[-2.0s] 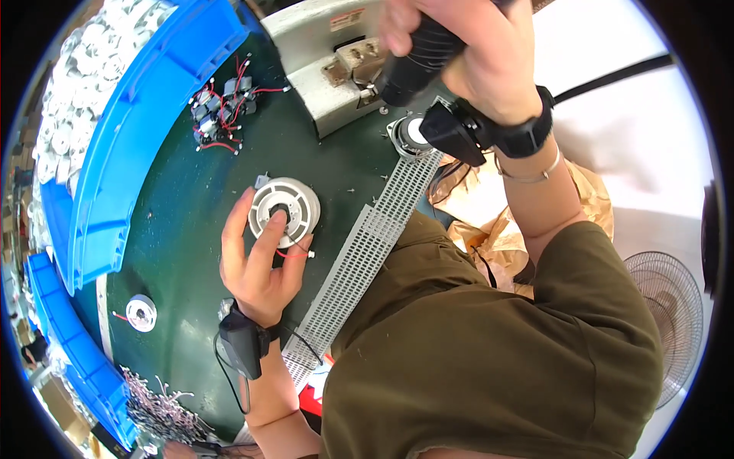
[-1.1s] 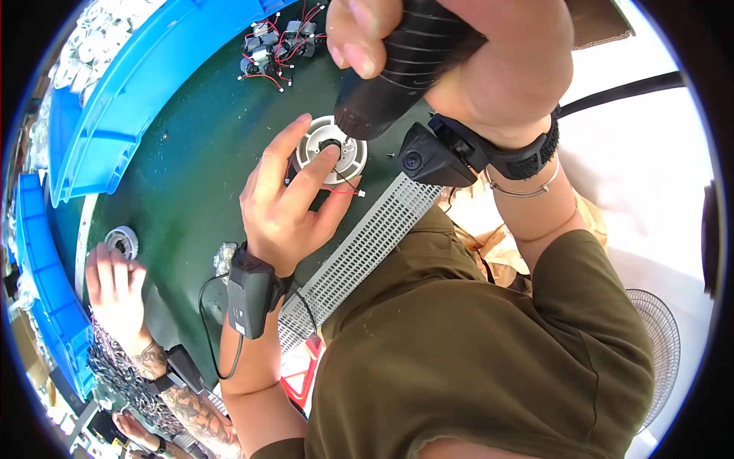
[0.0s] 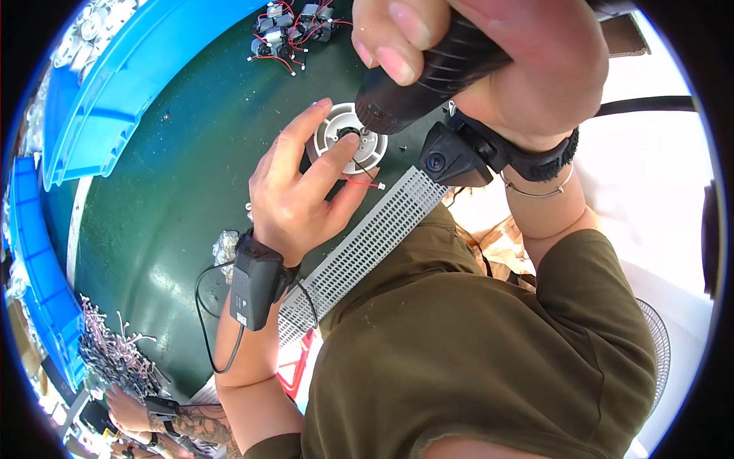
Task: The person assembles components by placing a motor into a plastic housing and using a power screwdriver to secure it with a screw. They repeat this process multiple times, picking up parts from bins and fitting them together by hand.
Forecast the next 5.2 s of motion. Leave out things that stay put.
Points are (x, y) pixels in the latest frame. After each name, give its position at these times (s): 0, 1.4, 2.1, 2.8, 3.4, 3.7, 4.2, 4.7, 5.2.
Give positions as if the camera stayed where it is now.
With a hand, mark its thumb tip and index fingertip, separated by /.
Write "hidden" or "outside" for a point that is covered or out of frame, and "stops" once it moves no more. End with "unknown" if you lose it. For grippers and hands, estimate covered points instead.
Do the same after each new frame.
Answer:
black power screwdriver: (442, 67) outside hidden hidden hidden hidden hidden outside (486, 31)
round white housing with motor: (350, 138) (104, 253) stops
round white plastic housing: hidden hidden hidden hidden (358, 141) (345, 139) (357, 138) (343, 134) (344, 140)
small motor with red wires: hidden (252, 50) (321, 48) (364, 18) (381, 116) (354, 135) (357, 138) (338, 135) (339, 140)
left hand: (358, 168)/(350, 141) (262, 62)/(247, 52) unknown
right hand: outside outside (340, 88)/(320, 39) (368, 67)/(362, 21) (390, 135)/(373, 98) (358, 148)/(351, 127) unknown

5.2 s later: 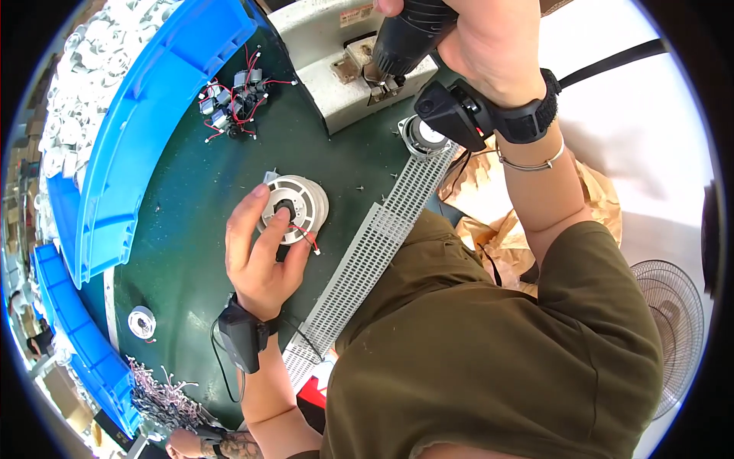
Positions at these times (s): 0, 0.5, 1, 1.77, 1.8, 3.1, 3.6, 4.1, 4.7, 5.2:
black power screwdriver: (413, 32) (459, 47) (324, 99) (331, 125) (333, 122) (283, 19) hidden hidden hidden hidden
round white plastic housing: (290, 209) (295, 203) (296, 202) (302, 199) (301, 199) (150, 300) stops
round white plastic housing: hidden hidden hidden hidden hidden hidden hidden hidden (67, 158) (295, 201)
small motor with red wires: (286, 210) (291, 203) (292, 201) (297, 198) (297, 198) (149, 300) stops
small motor with red wires: hidden hidden hidden hidden hidden (220, 109) (192, 206) (240, 161) (256, 144) (294, 198)
left hand: (301, 230)/(283, 212) (308, 226)/(290, 207) (313, 224)/(293, 207) (318, 225)/(297, 207) (318, 224)/(297, 206) (224, 110)/(213, 116) (150, 190)/(192, 171) (54, 149)/(57, 146) (80, 184)/(60, 146) (314, 220)/(279, 173)
right hand: outside outside (131, 167)/(107, 55) (163, 168)/(139, 86) (171, 172)/(135, 91) unknown

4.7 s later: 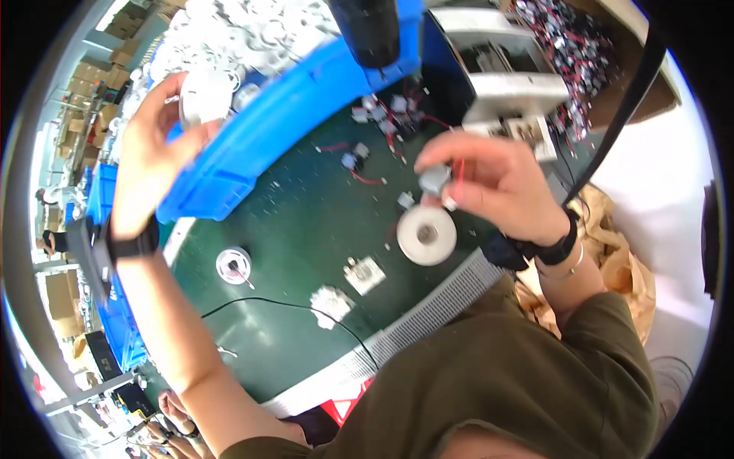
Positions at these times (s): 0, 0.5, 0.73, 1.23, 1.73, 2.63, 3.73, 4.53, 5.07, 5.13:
black power screwdriver: (367, 25) (367, 25) (367, 25) (255, 55) (272, 59) stops
round white plastic housing: (206, 98) (424, 230) (419, 230) (426, 229) (428, 229) (443, 243) (434, 239) stops
small motor with red wires: (436, 179) (434, 228) (426, 232) (427, 228) (430, 227) (422, 226) (464, 208) (430, 229) stops
left hand: (216, 130)/(199, 83) (430, 249)/(422, 202) (428, 248)/(420, 200) (429, 249)/(422, 221) (423, 265)/(416, 208) (427, 251)/(410, 203) (438, 266)/(448, 229) (439, 255)/(416, 208) (398, 213)/(382, 184) (406, 219)/(392, 196)
right hand: (444, 195)/(422, 165) (447, 233)/(432, 213) (434, 234)/(434, 229) (260, 33)/outside (459, 158)/(451, 137) (429, 210)/(428, 196) (469, 214)/(450, 198) (442, 235)/(429, 217) (207, 68)/outside (157, 115)/(198, 50)

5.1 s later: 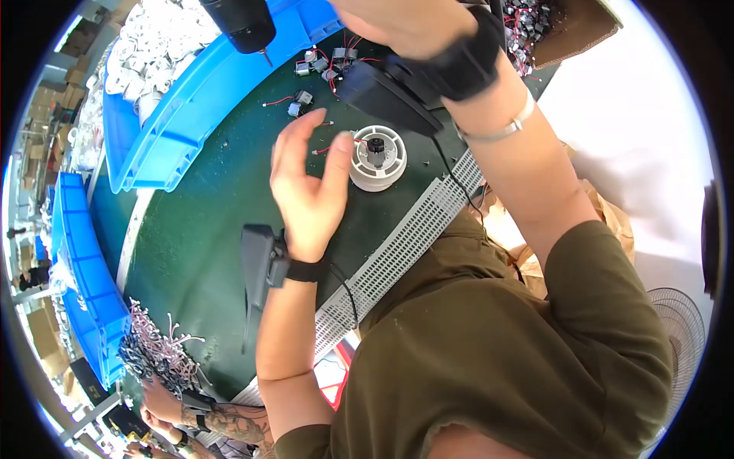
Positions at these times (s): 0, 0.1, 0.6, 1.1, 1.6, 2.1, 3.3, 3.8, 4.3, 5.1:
black power screwdriver: (239, 21) (239, 21) (483, 30) (493, 43) (491, 53) (440, 72) (409, 86) (374, 41) (226, 25) (226, 25)
round white plastic housing: (376, 153) (376, 153) (380, 157) (370, 157) (367, 162) (371, 158) (374, 159) (171, 232) hidden hidden
small motor with red wires: (375, 146) (375, 146) (375, 152) (367, 160) (362, 164) (368, 158) (372, 157) (169, 233) hidden hidden
small motor with red wires: (296, 109) (296, 109) (296, 109) (296, 109) (296, 109) (296, 109) (296, 109) (296, 109) (297, 98) (299, 78)
left hand: (341, 137)/(324, 117) (350, 143)/(333, 123) (363, 166)/(366, 149) (348, 181)/(355, 158) (359, 196)/(358, 164) (375, 187)/(367, 161) (383, 186)/(374, 162) (176, 230)/(163, 231) (130, 86)/(123, 78) (146, 48)/(141, 36)
right hand: outside (138, 12)/outside outside outside (484, 15)/outside outside (356, 102)/(352, 55) (336, 1)/outside (309, 116)/(309, 112) (311, 86)/(297, 75)

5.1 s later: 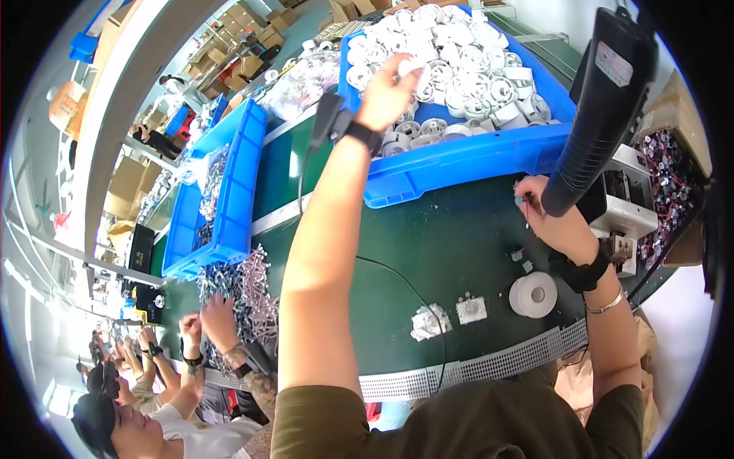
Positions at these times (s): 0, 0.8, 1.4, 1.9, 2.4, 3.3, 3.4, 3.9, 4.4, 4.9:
black power screwdriver: (599, 109) (599, 109) (599, 109) (599, 109) (599, 109) (666, 232) (662, 238) (656, 244) (618, 270) (608, 266)
round white plastic housing: (411, 69) (535, 286) (535, 295) (535, 287) (546, 294) (535, 294) (533, 295) (533, 296) (541, 293) (543, 294)
small motor with red wires: (523, 200) (563, 269) (563, 281) (544, 291) (541, 292) (537, 294) (535, 294) (535, 294) (542, 292) (543, 293)
left hand: (418, 77)/(411, 58) (535, 312)/(537, 265) (526, 322)/(540, 265) (540, 308)/(542, 270) (539, 315)/(551, 293) (518, 313)/(531, 291) (514, 313)/(527, 291) (514, 314)/(527, 292) (527, 311)/(535, 293) (530, 313)/(537, 294)
right hand: (525, 209)/(523, 196) (560, 280)/(562, 254) (560, 291)/(566, 268) (542, 300)/(548, 291) (560, 106)/(560, 64) (659, 226)/(675, 195) (655, 230)/(672, 197) (646, 237)/(666, 207) (613, 244)/(626, 194) (585, 266)/(604, 228)

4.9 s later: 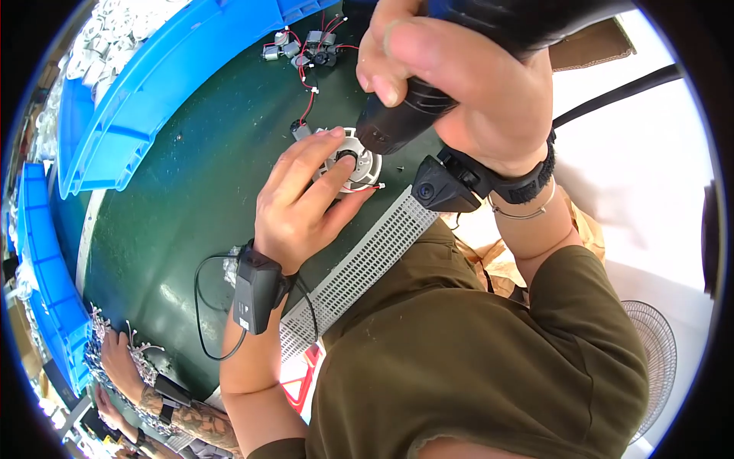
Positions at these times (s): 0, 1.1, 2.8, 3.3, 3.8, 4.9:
black power screwdriver: (442, 75) (433, 25) outside outside outside hidden
round white plastic housing: (351, 160) (285, 154) hidden hidden (98, 297) hidden
round white plastic housing: hidden hidden hidden (82, 59) (351, 160) (347, 155)
small motor with red wires: (347, 158) (279, 158) hidden hidden (97, 296) hidden
small motor with red wires: hidden hidden (336, 154) (378, 125) (412, 138) (357, 139)
left hand: (356, 190)/(346, 163) (303, 175)/(278, 152) (130, 68)/(122, 53) (103, 67)/(85, 74) (383, 189)/(373, 132) (357, 183)/(331, 116)

